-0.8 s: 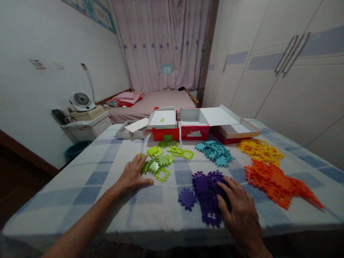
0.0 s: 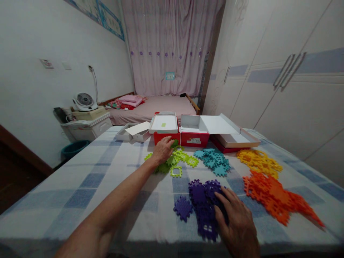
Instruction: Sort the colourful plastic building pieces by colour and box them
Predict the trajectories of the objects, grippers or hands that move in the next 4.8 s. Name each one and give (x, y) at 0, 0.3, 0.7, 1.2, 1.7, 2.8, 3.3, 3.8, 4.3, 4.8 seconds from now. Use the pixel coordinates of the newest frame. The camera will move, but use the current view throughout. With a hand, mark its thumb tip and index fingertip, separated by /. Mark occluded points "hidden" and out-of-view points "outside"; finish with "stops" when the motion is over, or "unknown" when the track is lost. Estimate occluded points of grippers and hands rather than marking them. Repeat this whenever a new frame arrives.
lime green building pieces: (172, 159) (172, 160) (172, 159) (168, 159) (167, 159) stops
shallow tan box with white interior: (240, 139) (240, 139) (240, 139) (240, 139) (240, 139) (240, 139) (240, 139) (238, 137) (249, 131) (283, 139)
left hand: (171, 149)/(173, 142) (174, 146)/(177, 144) (170, 149)/(171, 149) (192, 168)/(194, 159) (181, 161)/(183, 150) (176, 174)/(180, 171) (170, 169)/(174, 167) (166, 165)/(168, 163) (166, 166)/(169, 163) (166, 168)/(169, 164)
right hand: (217, 207)/(216, 194) (217, 207)/(215, 194) (217, 207)/(216, 194) (217, 207)/(215, 194) (217, 207)/(215, 194) (219, 206)/(216, 193) (242, 161)/(239, 153) (231, 146)/(229, 140) (244, 139)/(244, 141) (282, 149)/(280, 152)

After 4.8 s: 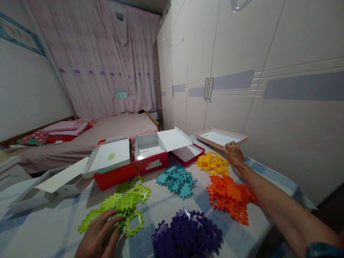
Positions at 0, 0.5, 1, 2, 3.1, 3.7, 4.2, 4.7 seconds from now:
shallow tan box with white interior: (221, 139) (218, 143) (216, 146) stops
yellow building pieces: (213, 163) (213, 163) (213, 163) (207, 162) (203, 162) (201, 162) (214, 150) (213, 148)
right hand: (224, 147)/(224, 149) (225, 154)/(224, 159) (225, 158)/(224, 156) (215, 164)/(214, 155) (196, 168)/(202, 160) (199, 168)/(199, 157) (210, 152)/(215, 142) unknown

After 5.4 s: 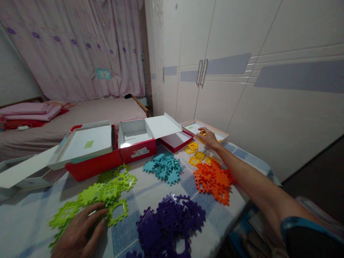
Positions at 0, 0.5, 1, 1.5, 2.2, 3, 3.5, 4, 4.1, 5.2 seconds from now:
yellow building pieces: (202, 133) (198, 154) (200, 155) (208, 137) (194, 150) (191, 149) stops
right hand: (197, 134)/(198, 129) (205, 157)/(207, 156) (208, 153)/(205, 152) (208, 137)/(211, 132) (198, 156)/(198, 150) unknown

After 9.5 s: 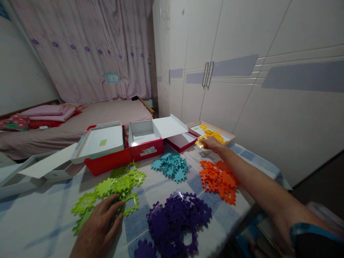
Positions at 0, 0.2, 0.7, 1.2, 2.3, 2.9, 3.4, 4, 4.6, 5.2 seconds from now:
magenta box lid with flower design: (182, 140) (182, 140) (183, 141) (191, 133) (221, 119) (216, 126) (213, 131) stops
red box with hinged white flap: (146, 140) (146, 140) (146, 140) (146, 140) (146, 140) (146, 140) (146, 140) (146, 140) (144, 138) (147, 130)
yellow building pieces: (201, 142) (210, 133) (215, 137) (215, 137) (215, 137) hidden hidden hidden hidden hidden
right hand: (200, 140)/(200, 140) (210, 133)/(210, 130) (189, 149)/(185, 147) (194, 139)/(192, 139) (242, 120)/(244, 121) unknown

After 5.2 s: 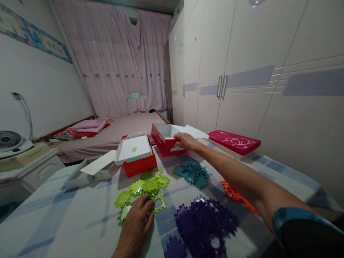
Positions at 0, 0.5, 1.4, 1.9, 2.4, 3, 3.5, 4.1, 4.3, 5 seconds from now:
magenta box lid with flower design: (234, 141) (234, 141) (234, 141) (248, 145) (246, 145) stops
red box with hinged white flap: (169, 139) (198, 140) (207, 145) stops
orange building pieces: (235, 195) (235, 195) (235, 195) (235, 195) (235, 195) (235, 195) (247, 191) (236, 185) (236, 185) (257, 174)
right hand: (176, 144)/(174, 141) (215, 148)/(211, 146) (236, 149)/(234, 145) (245, 148)/(245, 148) (239, 148)/(239, 148) (247, 156)/(247, 155) (249, 186)/(257, 174) (227, 184)/(234, 170) (230, 182)/(232, 171) (249, 162)/(252, 164)

